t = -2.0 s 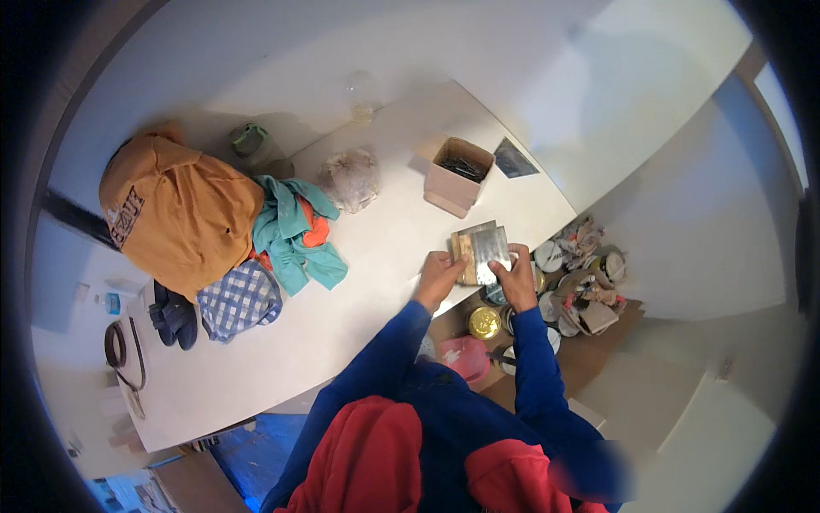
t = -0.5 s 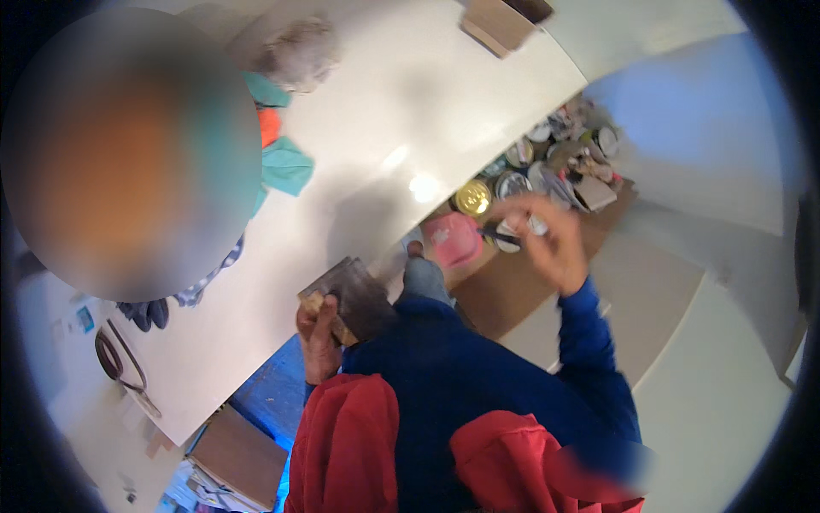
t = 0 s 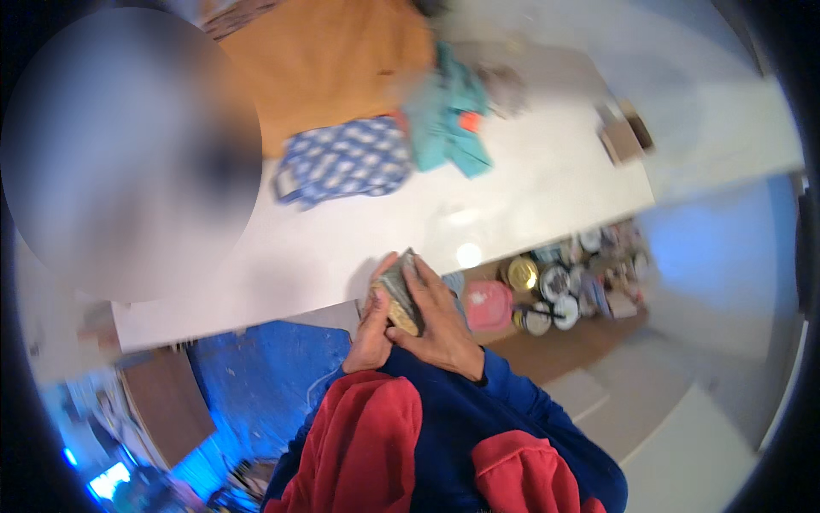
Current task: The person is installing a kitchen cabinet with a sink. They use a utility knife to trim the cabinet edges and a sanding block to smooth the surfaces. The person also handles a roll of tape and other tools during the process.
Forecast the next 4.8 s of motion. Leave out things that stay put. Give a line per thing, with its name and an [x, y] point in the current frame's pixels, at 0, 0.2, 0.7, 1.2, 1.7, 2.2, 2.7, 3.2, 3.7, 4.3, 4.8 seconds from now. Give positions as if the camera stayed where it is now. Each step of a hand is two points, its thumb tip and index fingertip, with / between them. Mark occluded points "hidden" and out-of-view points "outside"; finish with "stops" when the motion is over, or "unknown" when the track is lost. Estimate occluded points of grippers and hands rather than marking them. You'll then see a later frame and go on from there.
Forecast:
dark steel putty scraper with wooden grip: [398, 290] [371, 308] [347, 317] [326, 349] [267, 394] [211, 446] [184, 429] [180, 427] [205, 470] [200, 473] [195, 487]
stained steel putty scraper with wooden grip: [404, 294] [378, 305] [352, 314] [326, 355] [254, 374] [185, 402] [178, 424] [173, 428] [155, 446] [180, 460] [168, 460]
left hand: [373, 288]/[392, 258] [351, 307]/[356, 267] [345, 326]/[324, 292] [316, 354]/[315, 340] [249, 407]/[249, 386] [205, 460]/[203, 438] [179, 439]/[179, 423] [177, 437]/[179, 422] [203, 478]/[204, 472] [201, 476]/[192, 459] [192, 495]/[194, 486]
right hand: [388, 336]/[410, 265] [373, 342]/[367, 274] [366, 342]/[340, 305] [332, 369]/[318, 354] [236, 364]/[244, 366] [183, 402]/[187, 400] [179, 424]/[174, 423] [174, 427]/[171, 427] [151, 448]/[155, 445] [177, 462]/[184, 461] [168, 459]/[170, 461]

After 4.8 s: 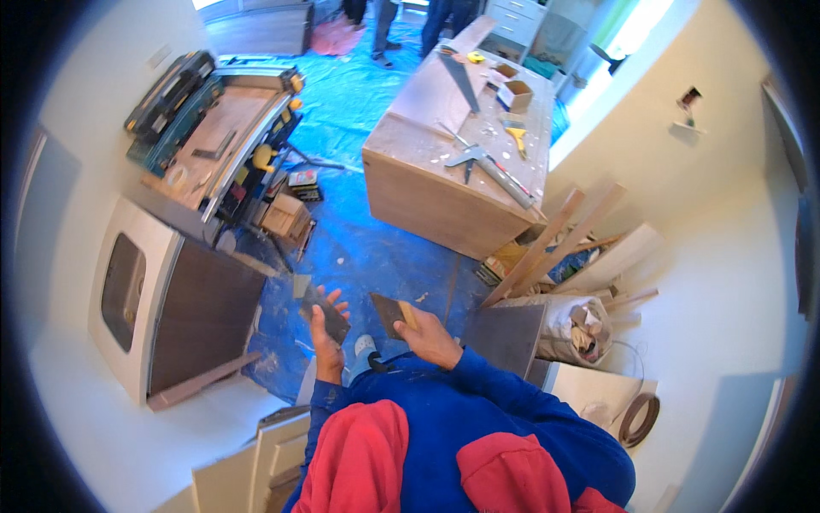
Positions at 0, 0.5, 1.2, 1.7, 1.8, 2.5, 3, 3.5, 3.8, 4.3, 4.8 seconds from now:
dark steel putty scraper with wooden grip: [324, 314] [371, 301] [365, 373] [411, 394] [412, 396] [384, 358] [331, 337] [373, 359] [351, 341] [353, 349] [368, 327]
stained steel putty scraper with wooden grip: [393, 315] [377, 297] [382, 299] [402, 314] [406, 321] [380, 323] [370, 368] [398, 341] [391, 336] [376, 343] [379, 320]
left hand: [313, 303]/[326, 285] [370, 310]/[360, 292] [345, 363]/[359, 345] [399, 353]/[408, 362] [402, 355]/[408, 367] [364, 344]/[385, 335] [324, 352]/[331, 341] [362, 353]/[360, 346] [337, 352]/[347, 318] [337, 337]/[338, 314] [368, 332]/[354, 305]
right hand: [395, 326]/[389, 307] [375, 323]/[377, 321] [383, 295]/[376, 288] [401, 316]/[394, 309] [406, 324]/[398, 315] [381, 317]/[377, 319] [388, 398]/[359, 361] [399, 316]/[402, 325] [394, 319]/[395, 329] [389, 344]/[387, 337] [382, 335]/[378, 329]

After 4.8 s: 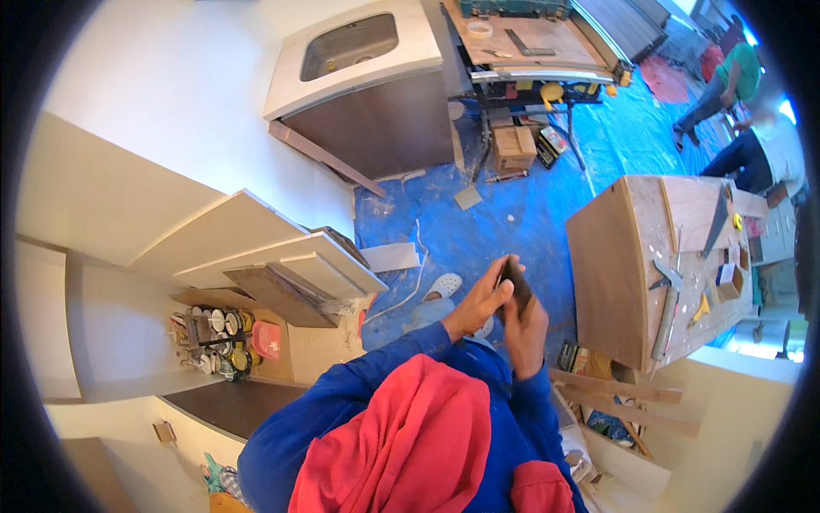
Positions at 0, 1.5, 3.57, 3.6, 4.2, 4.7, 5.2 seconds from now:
dark steel putty scraper with wooden grip: [507, 281] [492, 282] [456, 137] [453, 136] [455, 135] [450, 125] [423, 159]
stained steel putty scraper with wooden grip: [519, 287] [500, 288] [462, 133] [461, 136] [459, 123] [458, 126] [456, 154]
left hand: [509, 284]/[515, 256] [481, 272]/[501, 263] [439, 125]/[453, 130] [443, 125]/[455, 131] [444, 117]/[455, 123] [443, 116]/[455, 124] [414, 129]/[429, 142]
right hand: [507, 298]/[509, 291] [489, 297]/[494, 288] [453, 148]/[454, 147] [454, 147]/[455, 147] [454, 127]/[454, 124] [452, 129]/[453, 126] [454, 147]/[455, 149]

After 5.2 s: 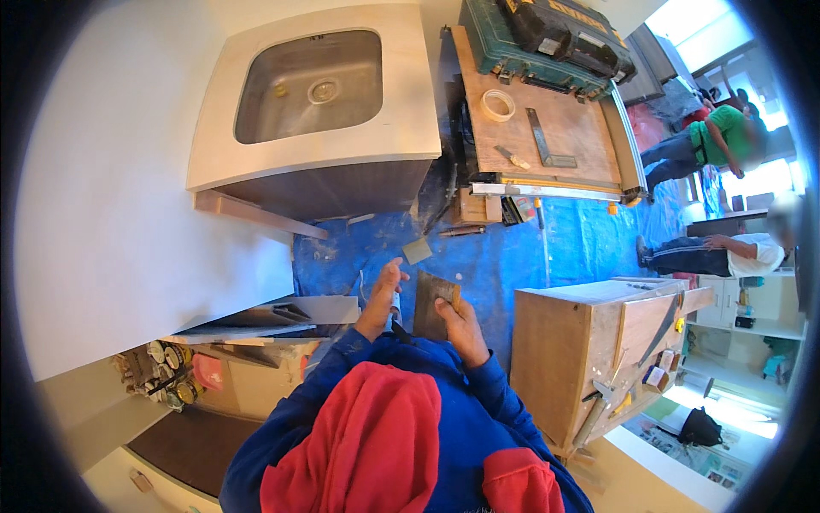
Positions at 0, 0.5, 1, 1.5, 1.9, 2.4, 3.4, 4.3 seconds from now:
dark steel putty scraper with wooden grip: [396, 303] [408, 323] [424, 327] [452, 351] [422, 373] [393, 363] [343, 420] [397, 423]
stained steel putty scraper with wooden grip: [436, 307] [446, 304] [454, 298] [455, 242] [440, 287] [388, 346] [345, 425] [397, 423]
left hand: [389, 266]/[401, 264] [417, 276]/[413, 273] [421, 276]/[421, 288] [437, 308]/[443, 317] [397, 356]/[411, 356] [367, 356]/[370, 354] [328, 427]/[330, 408] [376, 417]/[394, 421]
right hand: [436, 303]/[434, 292] [445, 298]/[439, 292] [454, 279]/[443, 277] [464, 228]/[455, 225] [442, 277]/[432, 274] [383, 342]/[376, 336] [352, 433]/[341, 422] [432, 312]/[430, 304]

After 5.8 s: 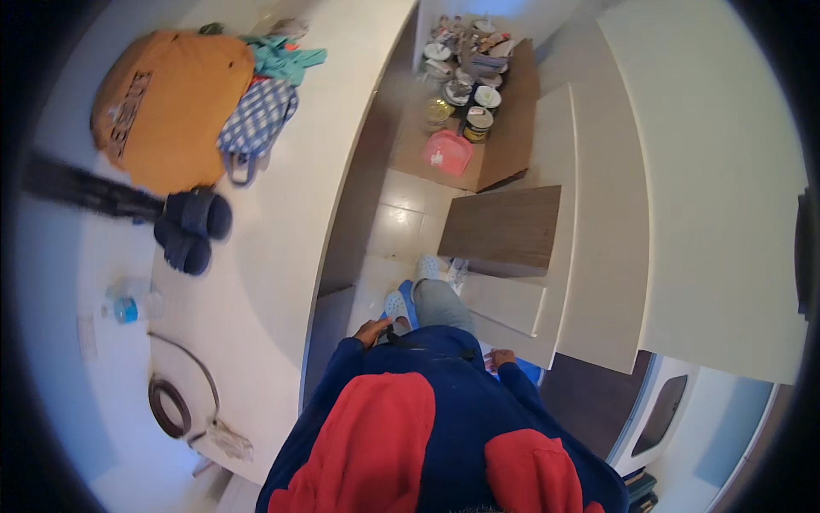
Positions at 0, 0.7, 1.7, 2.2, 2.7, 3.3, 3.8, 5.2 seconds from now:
dark steel putty scraper with wooden grip: [382, 336] [375, 245] [413, 150] [416, 135] [411, 146] [399, 176] [406, 196] [428, 204]
stained steel putty scraper with wooden grip: [382, 336] [375, 245] [413, 150] [416, 135] [411, 146] [399, 176] [406, 196] [428, 204]
left hand: [390, 318]/[392, 327] [383, 217]/[381, 241] [434, 128]/[426, 156] [436, 113]/[432, 141] [433, 125]/[429, 150] [425, 162]/[414, 184] [427, 173]/[414, 197] [455, 215]/[436, 208]
right hand: [490, 348]/[485, 356] [642, 224]/[643, 219] [722, 252]/[718, 265] [724, 256]/[719, 267] [722, 258]/[717, 271] [722, 246]/[717, 253] [513, 314]/[513, 314] [396, 365]/[393, 354]

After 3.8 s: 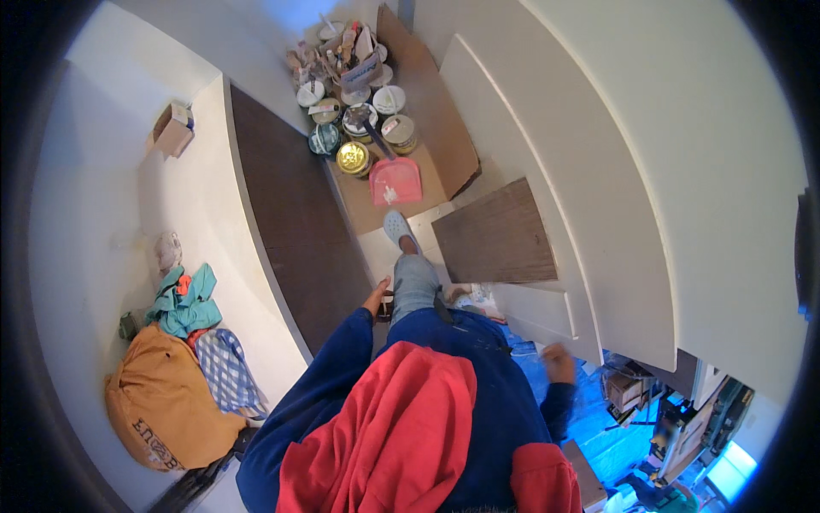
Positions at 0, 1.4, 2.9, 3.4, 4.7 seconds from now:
dark steel putty scraper with wooden grip: [386, 305] [410, 286] hidden hidden [621, 475]
stained steel putty scraper with wooden grip: [386, 305] [410, 286] hidden hidden [621, 475]
square piece of sandpaper: hidden [592, 366] [592, 366] [592, 366] [617, 430]
left hand: [387, 275]/[394, 292] [441, 283]/[421, 275] [564, 392]/[560, 388] [558, 395]/[552, 395] [651, 465]/[651, 453]
right hand: [544, 353]/[544, 351] [473, 422]/[466, 415] [571, 375]/[578, 368] [571, 369]/[579, 367] [642, 468]/[648, 460]

